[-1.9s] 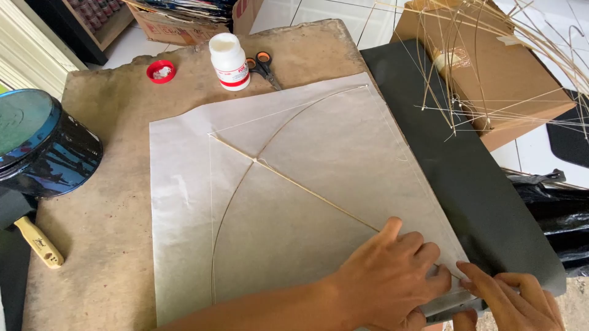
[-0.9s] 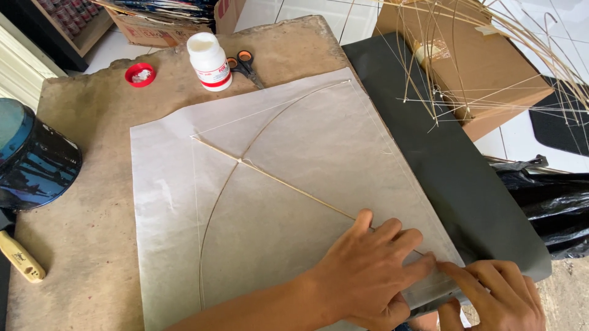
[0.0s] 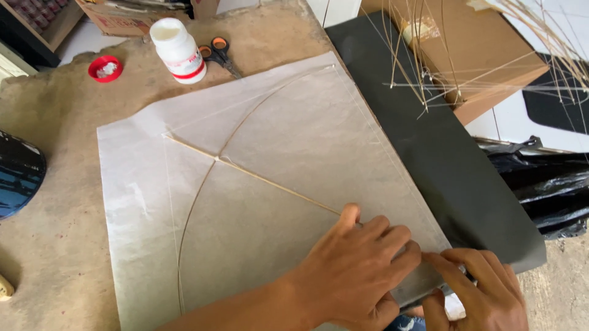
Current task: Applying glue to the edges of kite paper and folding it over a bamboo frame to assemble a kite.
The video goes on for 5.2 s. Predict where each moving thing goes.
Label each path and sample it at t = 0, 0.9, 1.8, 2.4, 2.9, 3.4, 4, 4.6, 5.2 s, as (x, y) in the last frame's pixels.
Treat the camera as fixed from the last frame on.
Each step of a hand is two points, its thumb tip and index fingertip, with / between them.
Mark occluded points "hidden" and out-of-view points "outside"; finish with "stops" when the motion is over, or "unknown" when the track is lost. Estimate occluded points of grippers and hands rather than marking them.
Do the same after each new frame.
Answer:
left hand: (399, 290)/(401, 254) (397, 286)/(399, 259) (407, 293)/(412, 265) (392, 290)/(390, 275) (328, 265)/(356, 247) (305, 265)/(333, 241) (228, 182)/(246, 147) (131, 106)/(120, 79) (153, 124)/(143, 87)
right hand: (445, 289)/(424, 262) (455, 299)/(437, 267) (460, 307)/(452, 262) (437, 295)/(425, 254) (405, 277)/(388, 240) (390, 271)/(371, 238) (351, 242)/(356, 237) (337, 234)/(324, 223) (316, 236)/(306, 213)

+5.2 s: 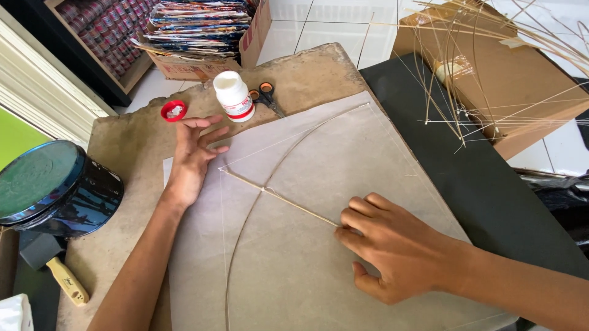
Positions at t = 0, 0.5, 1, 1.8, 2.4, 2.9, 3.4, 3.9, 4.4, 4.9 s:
left hand: (211, 158)/(207, 127) (218, 172)/(219, 136) (216, 170)/(222, 147) (215, 168)/(214, 145) (213, 166)/(214, 146) (207, 162)/(209, 141) (215, 161)/(207, 136) (216, 163)/(208, 138) (219, 165)/(207, 138) (222, 167)/(208, 137)
right hand: (355, 266)/(344, 243) (341, 259)/(340, 240) (335, 253)/(341, 242) (318, 244)/(323, 232) (302, 237)/(308, 221) (296, 236)/(295, 213) (284, 226)/(276, 208) (278, 221)/(269, 203) (266, 193)/(269, 193) (271, 192)/(256, 176)

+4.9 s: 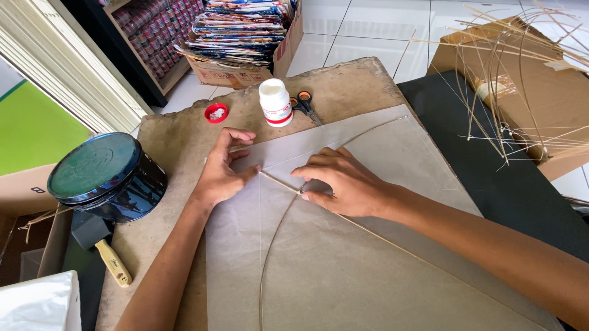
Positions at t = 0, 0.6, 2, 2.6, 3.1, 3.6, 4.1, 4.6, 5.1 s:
right hand: (307, 195)/(294, 179) (309, 196)/(297, 186) (308, 197)/(300, 193) (307, 198)/(301, 193) (309, 197)/(300, 191) (308, 198)/(301, 193) (307, 199)/(301, 195) (311, 195)/(298, 189) (311, 198)/(298, 188)

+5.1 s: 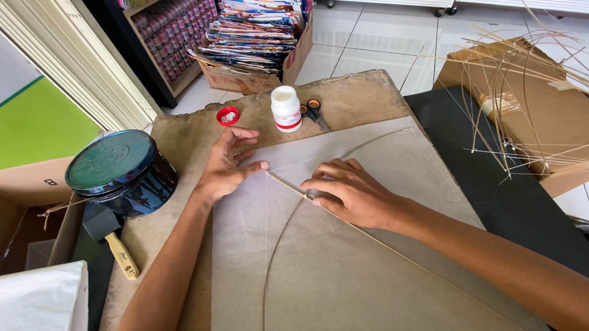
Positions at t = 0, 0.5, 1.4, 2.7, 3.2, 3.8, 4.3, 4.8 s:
left hand: (268, 166)/(252, 136) (251, 145)/(251, 133) (243, 139)/(243, 128) (262, 152)/(255, 132) (249, 169)/(254, 148) (237, 161)/(233, 142) (235, 166)/(234, 144) (241, 160)/(239, 137)
right hand: (317, 202)/(305, 191) (320, 189)/(318, 186) (328, 189)/(316, 175) (344, 179)/(348, 177) (342, 193)/(357, 192) (345, 199)/(331, 181) (336, 201)/(322, 181) (359, 179)/(345, 166)

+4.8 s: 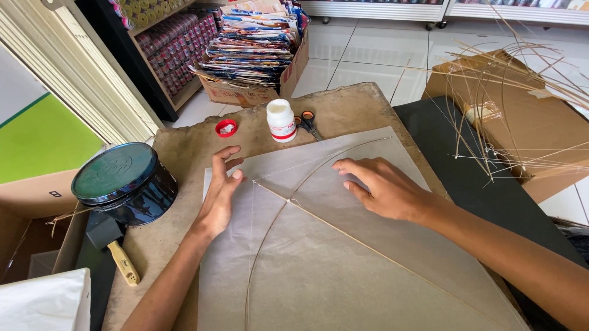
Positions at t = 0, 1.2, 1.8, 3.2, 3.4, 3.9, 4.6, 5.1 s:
left hand: (237, 167)/(236, 146) (285, 210)/(291, 206) (292, 214)/(292, 213) (314, 232)/(319, 219) (326, 252)/(331, 216) (333, 264)/(341, 227) (332, 267)/(334, 238) (326, 266)/(328, 236)
right hand: (350, 184)/(336, 172) (366, 164)/(357, 146) (364, 165)/(356, 141) (357, 177)/(356, 164) (348, 191)/(352, 171) (347, 195)/(349, 175) (348, 198)/(350, 180) (360, 202)/(357, 191)

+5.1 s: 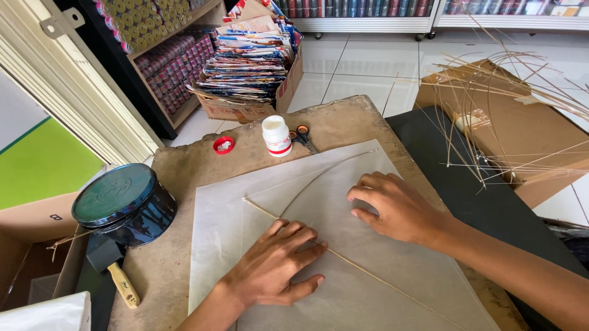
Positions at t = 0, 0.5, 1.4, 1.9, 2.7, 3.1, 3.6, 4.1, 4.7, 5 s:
left hand: (322, 279)/(323, 249) (318, 281)/(317, 252) (319, 278)/(321, 253) outside/(390, 287) (391, 327)/(384, 297) (387, 324)/(385, 294) (384, 317)/(385, 292) (374, 324)/(376, 288) (337, 330)/(349, 289) (334, 315)/(349, 294)
right hand: (355, 213)/(352, 202) (344, 209)/(340, 194) (355, 216)/(351, 204) (358, 223)/(359, 215) (379, 225)/(390, 215) (379, 229)/(384, 219) (388, 232)/(378, 221) (404, 226)/(396, 220) (403, 220)/(401, 206) (403, 221)/(400, 203)

